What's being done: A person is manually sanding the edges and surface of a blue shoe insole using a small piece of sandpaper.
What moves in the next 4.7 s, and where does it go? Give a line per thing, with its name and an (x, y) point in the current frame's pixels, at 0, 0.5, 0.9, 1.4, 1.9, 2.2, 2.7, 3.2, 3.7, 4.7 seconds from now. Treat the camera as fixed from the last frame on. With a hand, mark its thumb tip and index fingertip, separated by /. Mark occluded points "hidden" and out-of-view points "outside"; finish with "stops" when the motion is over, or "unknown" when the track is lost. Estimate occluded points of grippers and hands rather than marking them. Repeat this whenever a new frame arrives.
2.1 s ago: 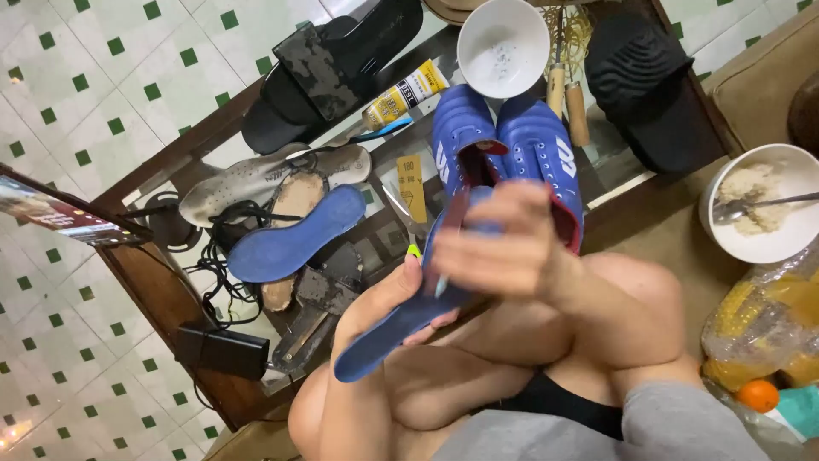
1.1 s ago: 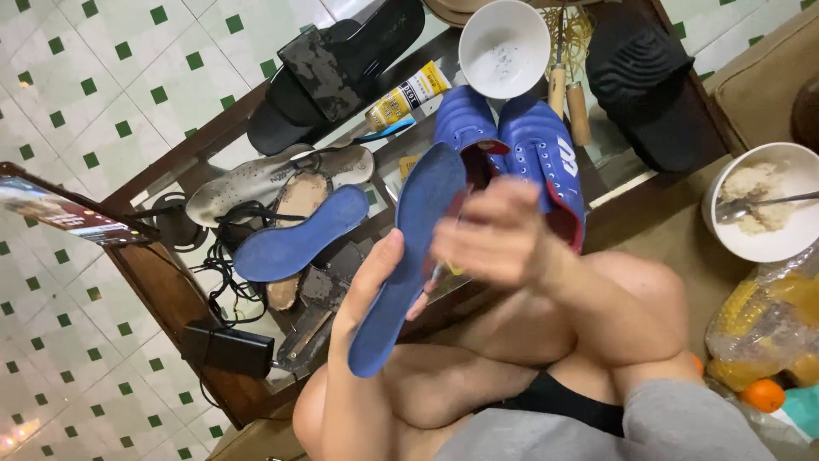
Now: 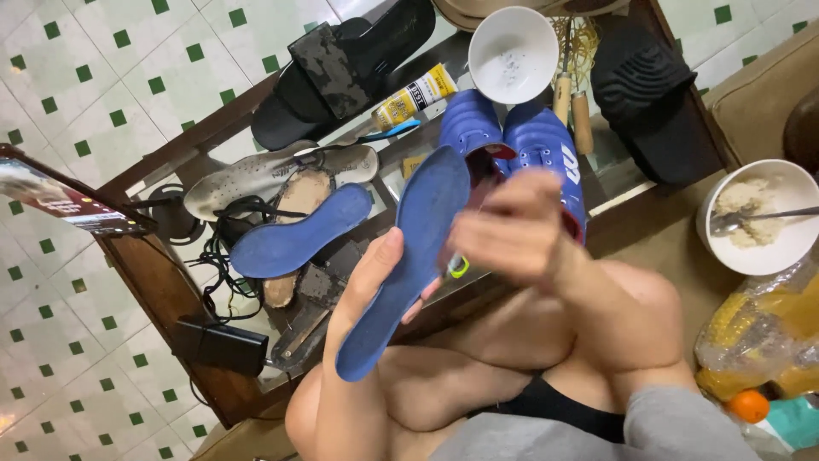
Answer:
blue shoe insole: (409, 265) (424, 265) (432, 264) (429, 252) (431, 259) (427, 259) (433, 248) (422, 257) (428, 263) (433, 249)
folded dark red sandpaper: (463, 220) (459, 214) (479, 181) (429, 282) (475, 186) (462, 205) (424, 295) (442, 245) (474, 189) (424, 298)
left hand: (390, 220)/(433, 256) (403, 223)/(445, 260) (406, 224)/(457, 254) (406, 229)/(432, 257) (412, 211)/(449, 256) (408, 217)/(449, 256) (420, 212)/(436, 249) (409, 222)/(428, 266) (407, 219)/(437, 269) (409, 224)/(420, 255)
right hand: (479, 225)/(444, 233) (463, 217)/(444, 241) (460, 213)/(454, 202) (432, 298)/(410, 316) (485, 255)/(456, 209) (469, 235)/(447, 231) (418, 319)/(400, 326) (440, 261)/(432, 263) (486, 252)/(454, 206) (419, 318)/(409, 326)

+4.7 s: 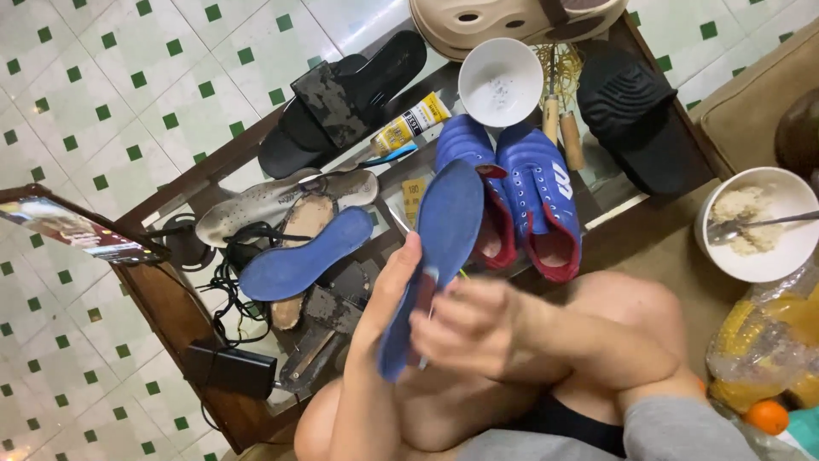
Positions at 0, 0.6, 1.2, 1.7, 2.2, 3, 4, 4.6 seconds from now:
blue shoe insole: (431, 260) (432, 278) (428, 275) (433, 276) (419, 272) (423, 284) (424, 294) (427, 292)
folded dark red sandpaper: (424, 305) (472, 208) (443, 262) (484, 189) (448, 250) (452, 229) (457, 239) (466, 233)
left hand: (409, 237)/(420, 266) (409, 238)/(451, 283) (414, 238)/(443, 288) (414, 240)/(447, 276) (406, 234)/(431, 271) (409, 252)/(456, 246) (410, 248)/(457, 256) (413, 247)/(456, 245)
right hand: (419, 323)/(409, 332) (456, 231)/(454, 234) (435, 293)/(433, 287) (477, 247)/(466, 207) (415, 288)/(435, 269) (453, 311)/(437, 261) (441, 292)/(441, 271) (461, 249)/(451, 261)

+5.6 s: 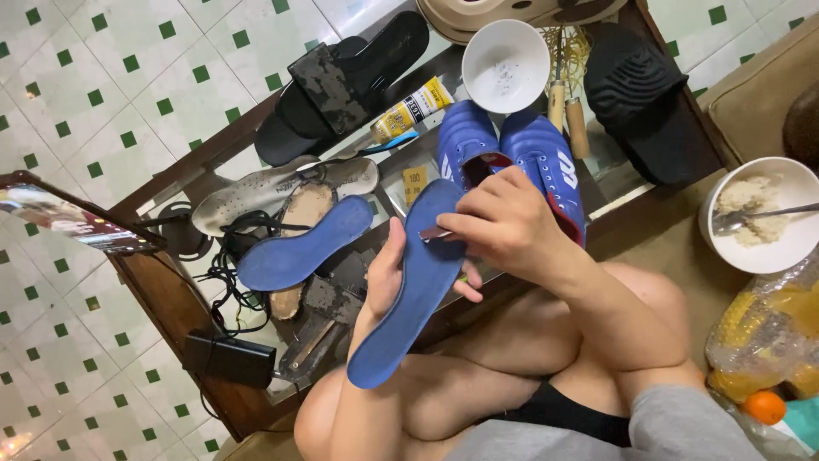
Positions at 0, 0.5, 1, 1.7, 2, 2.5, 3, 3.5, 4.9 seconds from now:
blue shoe insole: (420, 284) (423, 297) (419, 311) (425, 305) (425, 297) (404, 294) (411, 307) (416, 312) (415, 295)
folded dark red sandpaper: (439, 233) (450, 220) (464, 204) (484, 162) (432, 230) (454, 214) (466, 203) (497, 169) (461, 204)
left hand: (384, 217)/(463, 214) (381, 219)/(475, 229) (387, 239)/(477, 260) (382, 231)/(474, 268) (384, 241)/(457, 261) (354, 235)/(443, 249) (372, 246)/(450, 245) (388, 253)/(458, 261) (387, 238)/(454, 245)
right hand: (442, 233)/(441, 219) (466, 275)/(447, 215) (463, 285)/(447, 232) (501, 156)/(473, 166) (440, 220)/(431, 220) (444, 216)/(443, 212) (447, 249)/(439, 222) (475, 221)/(464, 194) (453, 233)/(439, 238)

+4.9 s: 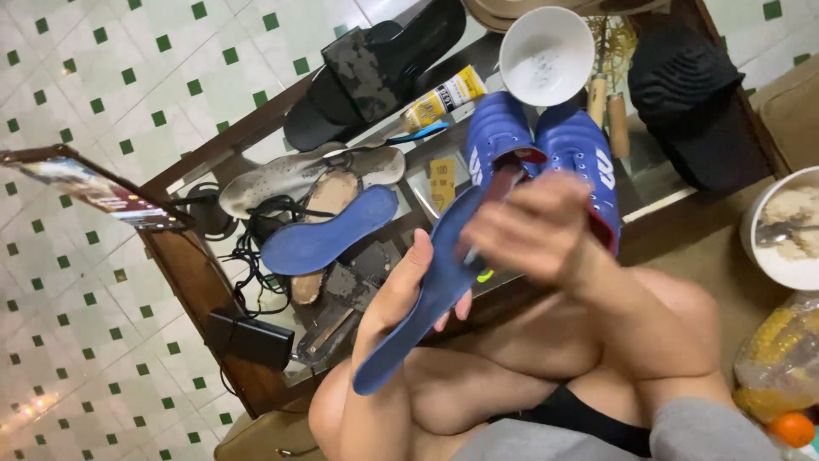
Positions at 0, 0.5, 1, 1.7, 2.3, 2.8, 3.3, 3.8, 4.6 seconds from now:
blue shoe insole: (438, 289) (434, 294) (421, 285) (428, 252) (442, 231) (481, 192) (549, 157) stops
folded dark red sandpaper: (493, 199) (515, 180) (548, 180) (441, 253) (516, 182) (503, 208) (570, 169) stops
left hand: (412, 229)/(481, 240) (414, 223)/(476, 272) (400, 253)/(462, 238) (390, 202)/(449, 210) (411, 208)/(462, 209) (149, 243)/(100, 235) (170, 233)/(142, 205) (160, 229)/(141, 207) (124, 215)/(98, 185)
right hand: (483, 228)/(466, 233) (485, 225)/(486, 202) (564, 186)/(542, 174) (419, 288)/(427, 282) (509, 178)/(506, 184) (509, 194)/(501, 198) (584, 155)/(571, 144) (587, 150)/(574, 142) (582, 148)/(570, 139)

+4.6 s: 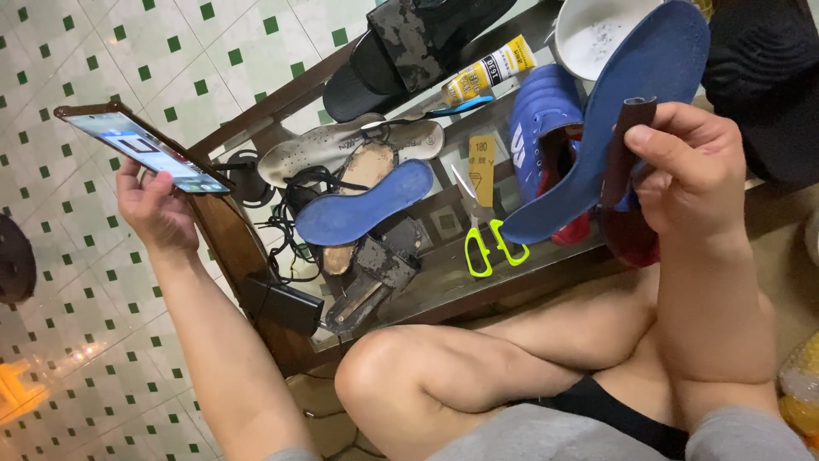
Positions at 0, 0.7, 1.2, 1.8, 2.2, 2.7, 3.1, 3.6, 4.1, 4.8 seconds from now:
blue shoe insole: (603, 138) (603, 136) (603, 136) (603, 137) (602, 136) (601, 134) (604, 135) (605, 137) (608, 137) (577, 142)
folded dark red sandpaper: (626, 151) (628, 150) (628, 150) (629, 151) (629, 150) (626, 148) (629, 148) (631, 149) (632, 149) (599, 158)
left hand: (162, 180)/(139, 149) (71, 140)/(91, 122) (73, 148)/(89, 111) (118, 151)/(108, 126) (124, 165)/(109, 133) (207, 204)/(167, 162) (199, 194)/(168, 163) (202, 193)/(168, 163) (165, 182)/(163, 163) (137, 261)/(95, 258)
right hand: (643, 134)/(631, 123) (644, 136)/(632, 123) (647, 134)/(633, 122) (643, 135)/(631, 122) (646, 133)/(634, 120) (643, 132)/(629, 119) (645, 130)/(631, 117) (646, 135)/(634, 121) (649, 134)/(636, 121) (614, 146)/(606, 133)

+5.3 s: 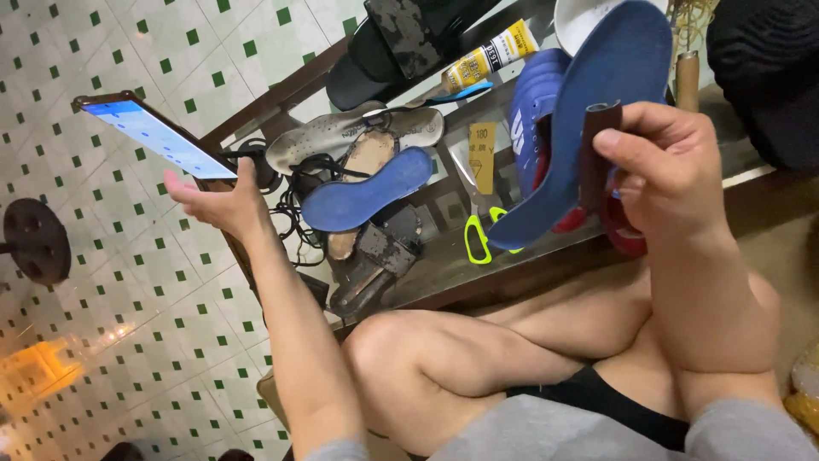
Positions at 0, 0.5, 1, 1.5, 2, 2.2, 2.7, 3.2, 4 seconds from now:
blue shoe insole: (576, 133) (598, 128) (605, 126) (530, 160) (514, 174) (522, 171) (532, 178) (542, 177) (529, 182)
folded dark red sandpaper: (596, 155) (622, 143) (630, 139) (555, 158) (617, 133) (531, 203) (562, 151) (516, 214) (568, 156)
left hand: (243, 164)/(171, 171) (239, 164)/(176, 163) (239, 170)/(171, 179) (444, 197)/(522, 169) (447, 201)/(518, 170) (447, 204)/(514, 173) (454, 199)/(521, 165) (454, 205)/(522, 169) (465, 212)/(517, 170)
right hand: (610, 141)/(603, 130) (640, 128)/(627, 112) (648, 125)/(636, 111) (568, 137)/(559, 139) (607, 145)/(613, 155) (493, 231)/(495, 247) (518, 210)/(533, 177) (478, 277)/(483, 251) (540, 191)/(529, 186)

